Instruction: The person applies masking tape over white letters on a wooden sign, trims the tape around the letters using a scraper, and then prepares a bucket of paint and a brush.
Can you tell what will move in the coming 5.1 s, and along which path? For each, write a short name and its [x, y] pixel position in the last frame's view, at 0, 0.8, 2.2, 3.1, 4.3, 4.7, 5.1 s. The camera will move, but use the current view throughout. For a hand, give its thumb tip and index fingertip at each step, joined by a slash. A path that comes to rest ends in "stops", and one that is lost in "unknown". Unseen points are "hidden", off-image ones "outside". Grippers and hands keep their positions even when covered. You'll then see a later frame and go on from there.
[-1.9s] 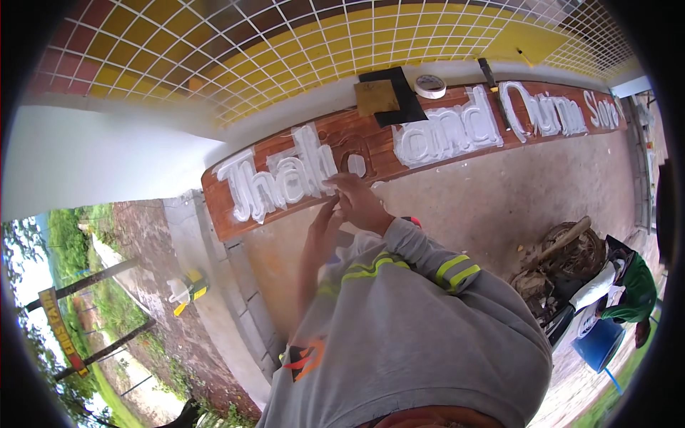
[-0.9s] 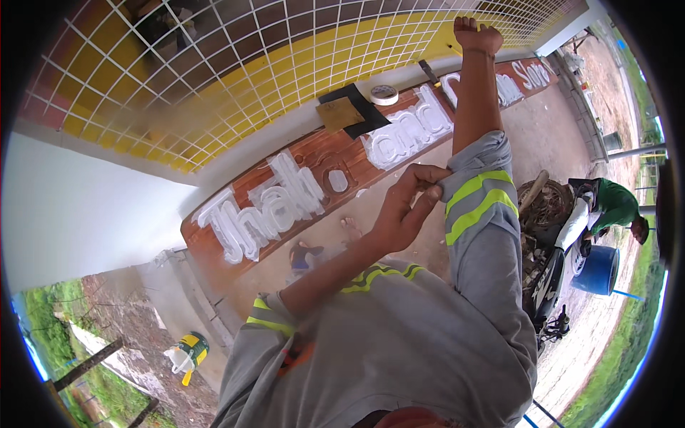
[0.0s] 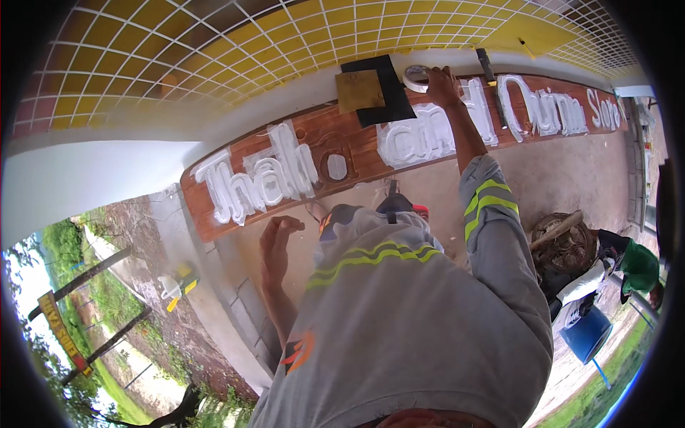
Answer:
roll of masking tape: [420, 78] [343, 162] [312, 181] [322, 206] [358, 183] stops
left hand: [284, 219]/[297, 221] [321, 193]/[315, 166] [323, 197]/[323, 181] [297, 200]/[312, 191] [342, 160]/[342, 155] [348, 157]/[349, 154] [341, 144]/[342, 142]
right hand: [432, 80]/[425, 70] [367, 171]/[362, 167] [338, 180]/[340, 171] [336, 211]/[333, 202] [359, 188]/[363, 177] [358, 179]/[362, 173] [351, 176]/[354, 172]

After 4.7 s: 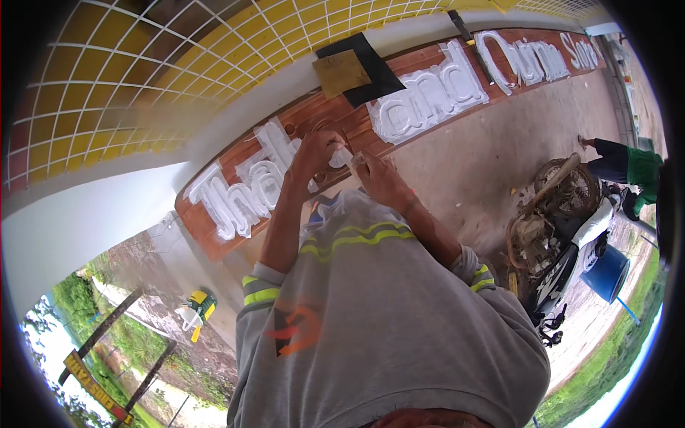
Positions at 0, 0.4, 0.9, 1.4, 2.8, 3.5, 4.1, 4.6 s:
left hand: [342, 143]/[342, 140] [331, 131]/[331, 129] [322, 119]/[323, 115] [324, 116]/[325, 118] [321, 150]/[327, 131] [323, 169]/[335, 130] [323, 160]/[333, 124] [311, 150]/[325, 128]
right hand: [357, 163]/[360, 156] [350, 161]/[351, 157] [335, 144]/[334, 152] [336, 138]/[336, 148] [337, 142]/[336, 153] [350, 145]/[345, 151] [360, 143]/[359, 150] [441, 90]/[435, 95]

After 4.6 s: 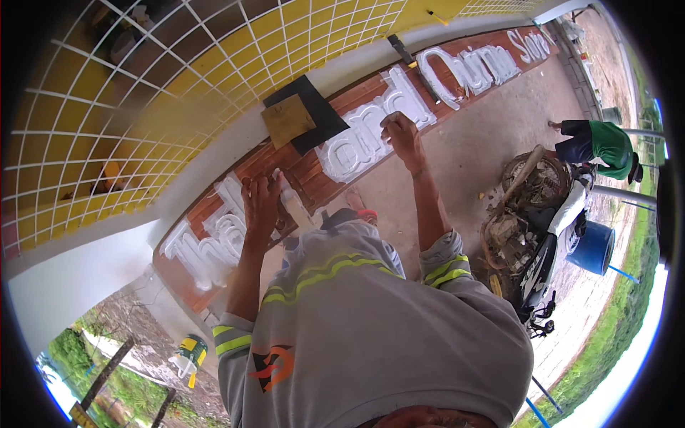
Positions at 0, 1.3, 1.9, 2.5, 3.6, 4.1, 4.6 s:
chisel-like scraper with black and yellow handle: [402, 51] [399, 124] [475, 218] [459, 203] [343, 115] [310, 130] [330, 108]
brown and black sandpaper sheets: [300, 117] [300, 117] [318, 94] [337, 87] [324, 128] stops
left hand: [272, 194]/[282, 172] [329, 189]/[326, 178] [316, 116]/[322, 98] [344, 109]/[353, 92] [274, 182]/[276, 168] [282, 178]/[281, 169] [281, 178]/[279, 170]
right hand: [390, 120]/[385, 125] [338, 169]/[327, 169] [418, 191]/[419, 187] [400, 173]/[396, 166] [295, 169]/[292, 165] [288, 167]/[292, 162] [289, 174]/[290, 170]

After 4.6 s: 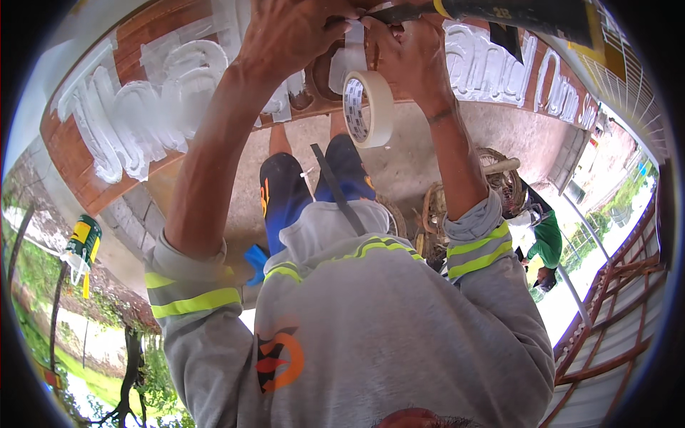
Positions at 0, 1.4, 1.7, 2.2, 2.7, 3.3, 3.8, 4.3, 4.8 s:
chisel-like scraper with black and yellow handle: [482, 10] [488, 7] [493, 19] [510, 48] outside [487, 8] outside [511, 25] [491, 41]
left hand: [339, 26]/[349, 13] [347, 24]/[351, 13] [350, 26]/[355, 14] [341, 26]/[351, 11] [341, 26]/[341, 10] [344, 21]/[342, 5] [342, 20]/[341, 4] [345, 14]/[344, 4] [330, 11]/outside
right hand: [367, 30]/[368, 26] [375, 35]/[374, 21] [370, 28]/[377, 31] [391, 29]/[394, 25] [372, 19]/[365, 7] [391, 21]/[374, 1] [380, 13]/[370, 3] [392, 23]/[390, 13] [381, 28]/[362, 17]

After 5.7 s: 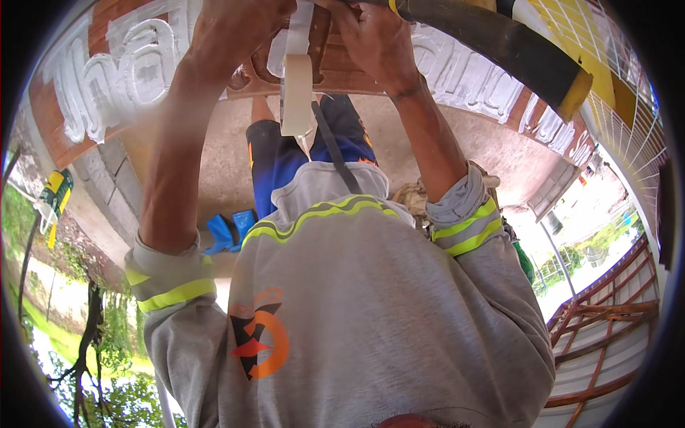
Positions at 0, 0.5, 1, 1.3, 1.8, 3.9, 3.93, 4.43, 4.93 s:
chisel-like scraper with black and yellow handle: [466, 25] [468, 32] [463, 27] [461, 33] [452, 37] [461, 34] [461, 33] [552, 18] outside
left hand: [281, 8]/outside [288, 2]/outside outside outside [296, 2]/outside [259, 12]/outside [265, 18]/outside [264, 19]/[273, 1] [277, 31]/[289, 14]
right hand: [334, 9]/outside [340, 7]/outside [323, 1]/outside [328, 5]/outside [330, 11]/outside [325, 16]/outside [329, 16]/outside [320, 0]/outside outside

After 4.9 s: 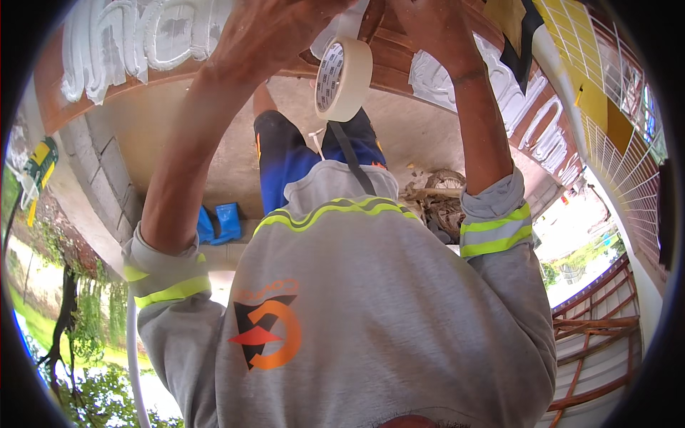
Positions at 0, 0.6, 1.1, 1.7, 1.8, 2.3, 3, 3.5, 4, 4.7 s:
chisel-like scraper with black and yellow handle: [558, 33] [524, 4] hidden hidden hidden [579, 7] [564, 11] [521, 125] [375, 202] [301, 290]
left hand: [328, 13]/outside [333, 14]/outside [329, 4]/outside [338, 6]/outside [334, 7]/outside outside outside outside outside [402, 256]/[405, 251]
right hand: outside outside outside outside outside outside outside/[384, 0] [436, 72]/[438, 69] [337, 179]/[335, 185] [308, 246]/[304, 236]

